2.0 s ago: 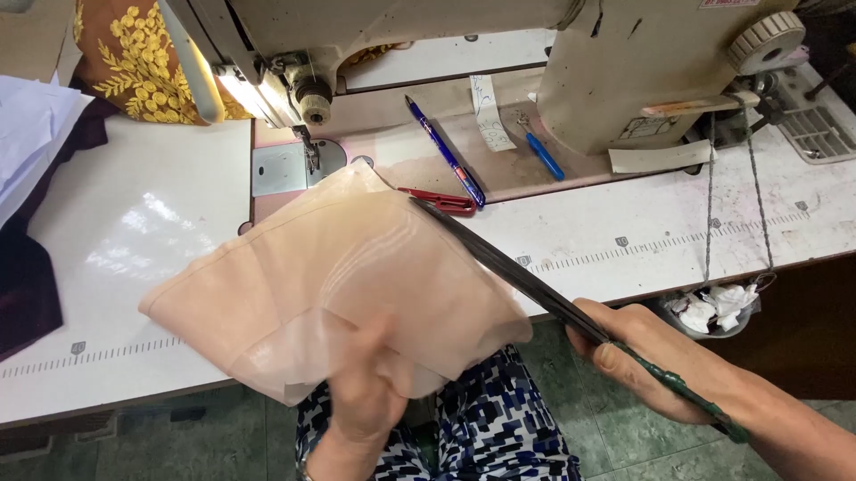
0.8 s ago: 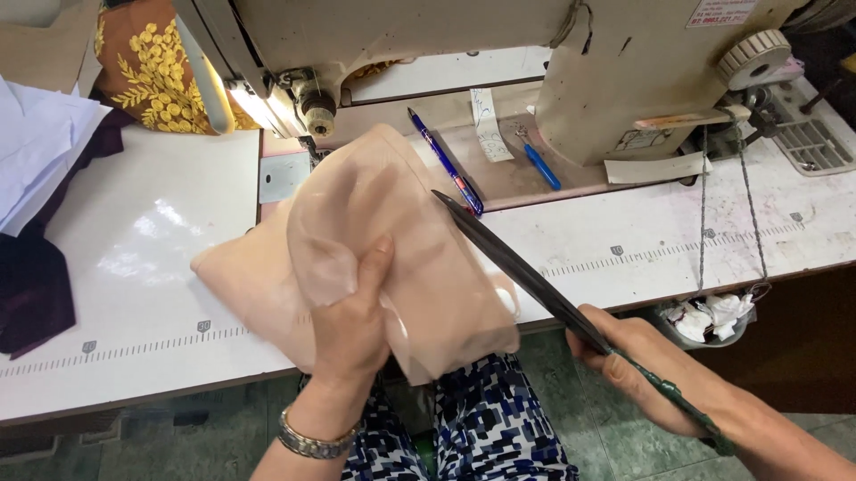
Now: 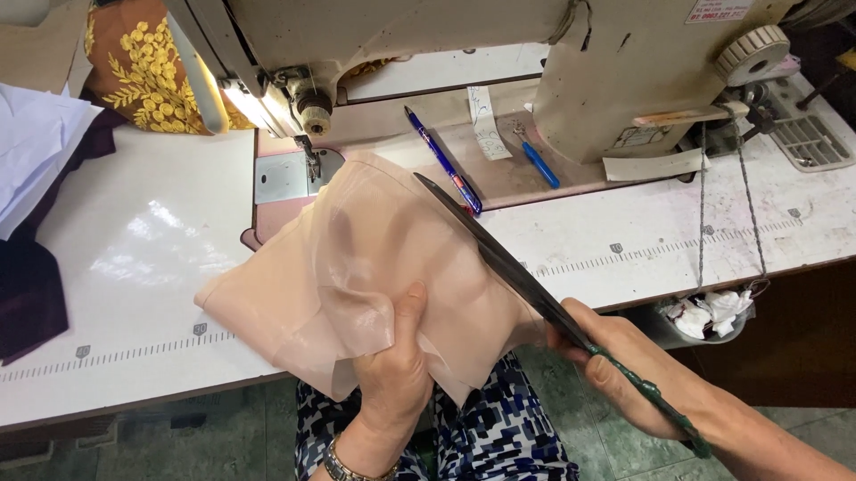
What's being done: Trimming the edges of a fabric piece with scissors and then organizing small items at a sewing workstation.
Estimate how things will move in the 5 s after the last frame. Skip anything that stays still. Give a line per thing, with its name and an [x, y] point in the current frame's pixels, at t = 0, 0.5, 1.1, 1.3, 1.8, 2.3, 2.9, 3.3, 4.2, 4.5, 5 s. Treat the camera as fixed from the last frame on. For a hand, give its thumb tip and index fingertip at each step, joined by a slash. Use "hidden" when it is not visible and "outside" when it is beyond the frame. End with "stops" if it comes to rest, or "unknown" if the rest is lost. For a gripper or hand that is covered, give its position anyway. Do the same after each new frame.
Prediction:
sheer peach fabric piece: [368, 278] [367, 278] [369, 282] [369, 281] [369, 284] [368, 284] [369, 284] [369, 288] [371, 288] [369, 289] [350, 169]
large green-handled tailor scissors: [556, 314] [554, 313] [556, 311] [556, 311] [557, 312] [560, 313] [557, 310] [559, 309] [564, 308] [565, 309] [600, 226]
left hand: [424, 296]/[383, 266] [427, 301]/[419, 282] [430, 301]/[405, 281] [422, 298]/[380, 268] [416, 297]/[371, 265] [411, 296]/[365, 265] [433, 315]/[418, 296] [426, 312]/[400, 288] [419, 309]/[376, 256] [303, 257]/[365, 212] [126, 252]/[303, 82]
right hand: [584, 354]/[560, 360] [584, 357]/[564, 358] [584, 352]/[554, 356] [585, 352]/[560, 359] [586, 351]/[560, 358] [587, 351]/[576, 361] [590, 352]/[562, 356] [589, 349]/[572, 355] [587, 343]/[578, 358] [587, 344]/[578, 357] [641, 296]/[611, 294]

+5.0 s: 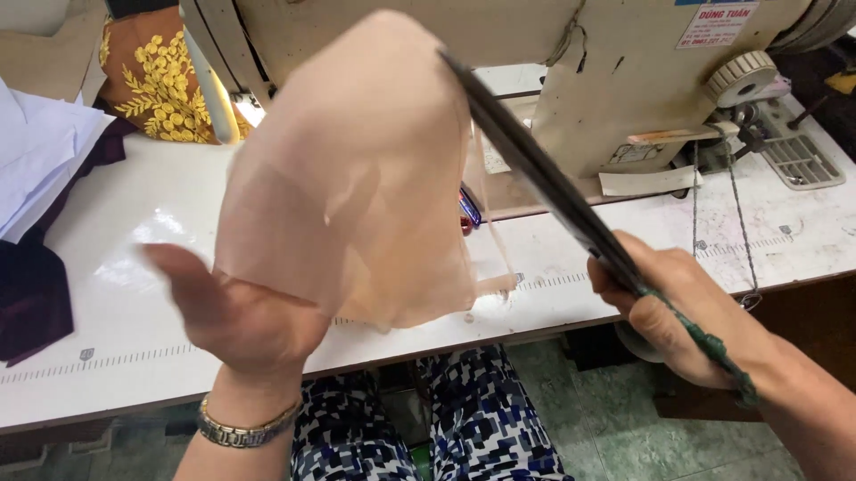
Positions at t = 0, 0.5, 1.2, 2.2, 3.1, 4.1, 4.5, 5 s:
sheer peach fabric piece: [358, 180] [369, 285] [360, 239] [388, 369] outside [409, 449] stops
large green-handled tailor scissors: [595, 238] [587, 331] [572, 329] [606, 406] outside outside stops
left hand: [155, 253]/[315, 98] [329, 248]/[391, 229] [372, 229]/[349, 200] [378, 349]/[417, 265] outside/[376, 465] outside/[429, 474] outside/[436, 466] outside/[436, 466]
right hand: [634, 307]/[606, 305] [604, 364]/[592, 369] [582, 365]/[581, 372] [648, 477]/[621, 455] outside outside outside outside

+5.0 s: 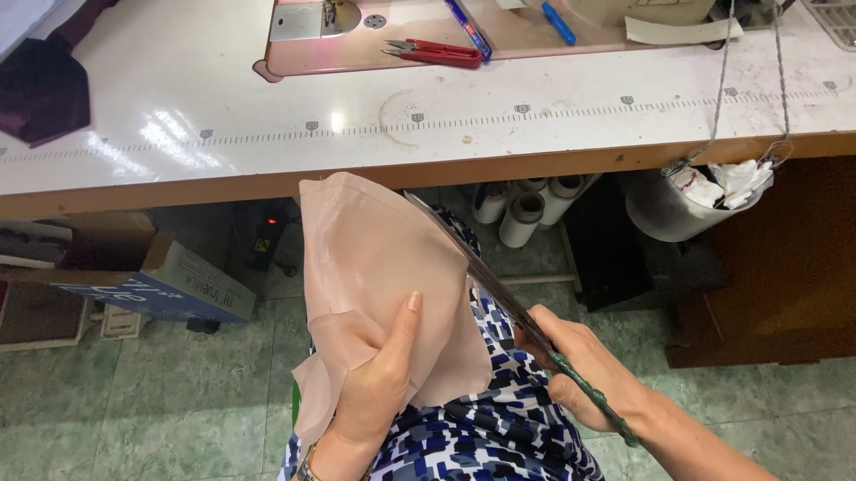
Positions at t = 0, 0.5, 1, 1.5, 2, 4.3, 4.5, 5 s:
sheer peach fabric piece: [388, 290] [387, 287] [386, 291] [386, 291] [382, 288] [393, 304] stops
left hand: [378, 329]/[412, 307] [380, 330]/[408, 306] [375, 328]/[406, 310] [372, 330]/[406, 312] [365, 331]/[406, 312] [407, 321]/[407, 307] [400, 322]/[412, 309] [368, 333]/[417, 319]

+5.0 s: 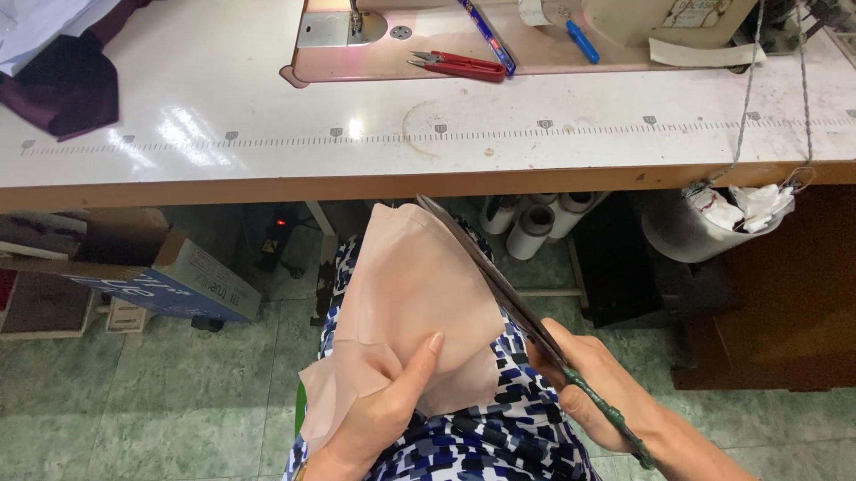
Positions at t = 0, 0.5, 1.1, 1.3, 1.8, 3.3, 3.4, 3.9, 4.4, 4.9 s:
sheer peach fabric piece: [408, 314] [408, 316] [411, 316] [411, 316] [411, 315] [358, 272] [359, 271] [365, 275] [380, 281] [382, 281]
left hand: [380, 338]/[430, 327] [421, 341]/[434, 323] [424, 335]/[421, 315] [430, 337]/[416, 310] [436, 340]/[437, 316] [368, 306]/[291, 249] [369, 308]/[294, 253] [380, 315]/[346, 281] [393, 319]/[369, 280] [395, 319]/[391, 326]
right hand: [567, 389]/[531, 374] [568, 392]/[537, 377] [571, 396]/[538, 377] [570, 395]/[535, 376] [571, 391]/[543, 377] [563, 394]/[547, 387] [561, 391]/[551, 387] [574, 396]/[541, 387] [573, 391]/[538, 378] [573, 388]/[542, 379]

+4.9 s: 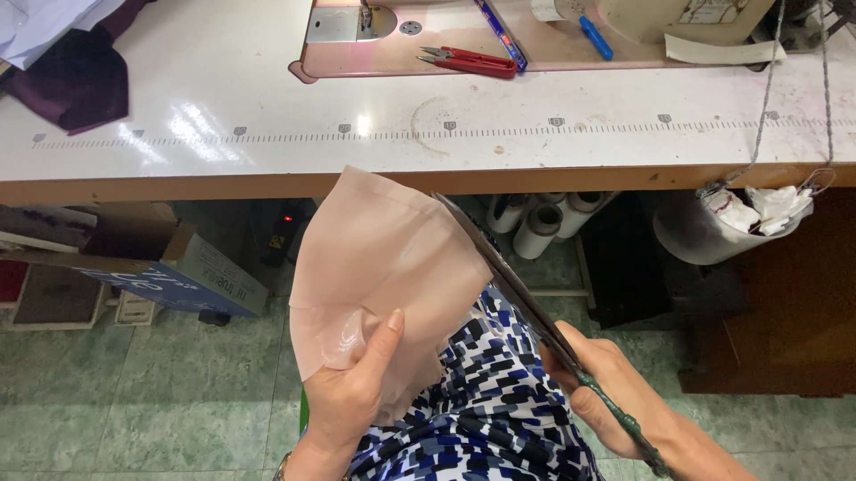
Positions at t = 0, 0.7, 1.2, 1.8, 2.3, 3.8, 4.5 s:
sheer peach fabric piece: [385, 278] [378, 279] [366, 276] [389, 290] [393, 291] [386, 289] [374, 282]
left hand: [398, 317]/[394, 323] [384, 316]/[340, 259] [349, 294]/[321, 247] [392, 312]/[363, 262] [397, 313]/[367, 263] [390, 311]/[364, 262] [367, 284]/[348, 248]

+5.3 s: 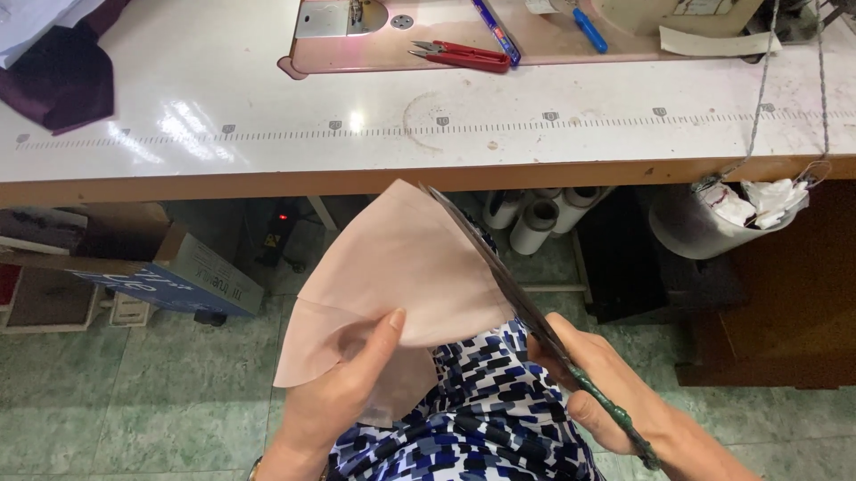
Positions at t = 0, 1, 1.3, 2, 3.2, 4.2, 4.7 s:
sheer peach fabric piece: [395, 291] [397, 296] [396, 295] [377, 288] [392, 293] stops
left hand: [399, 320]/[371, 269] [399, 324]/[375, 278] [398, 323]/[374, 278] [369, 299]/[353, 256] [397, 309]/[381, 251] stops
right hand: [573, 391]/[529, 368] [576, 387]/[533, 366] [573, 386]/[540, 369] [571, 391]/[553, 377] [574, 385]/[534, 367] stops

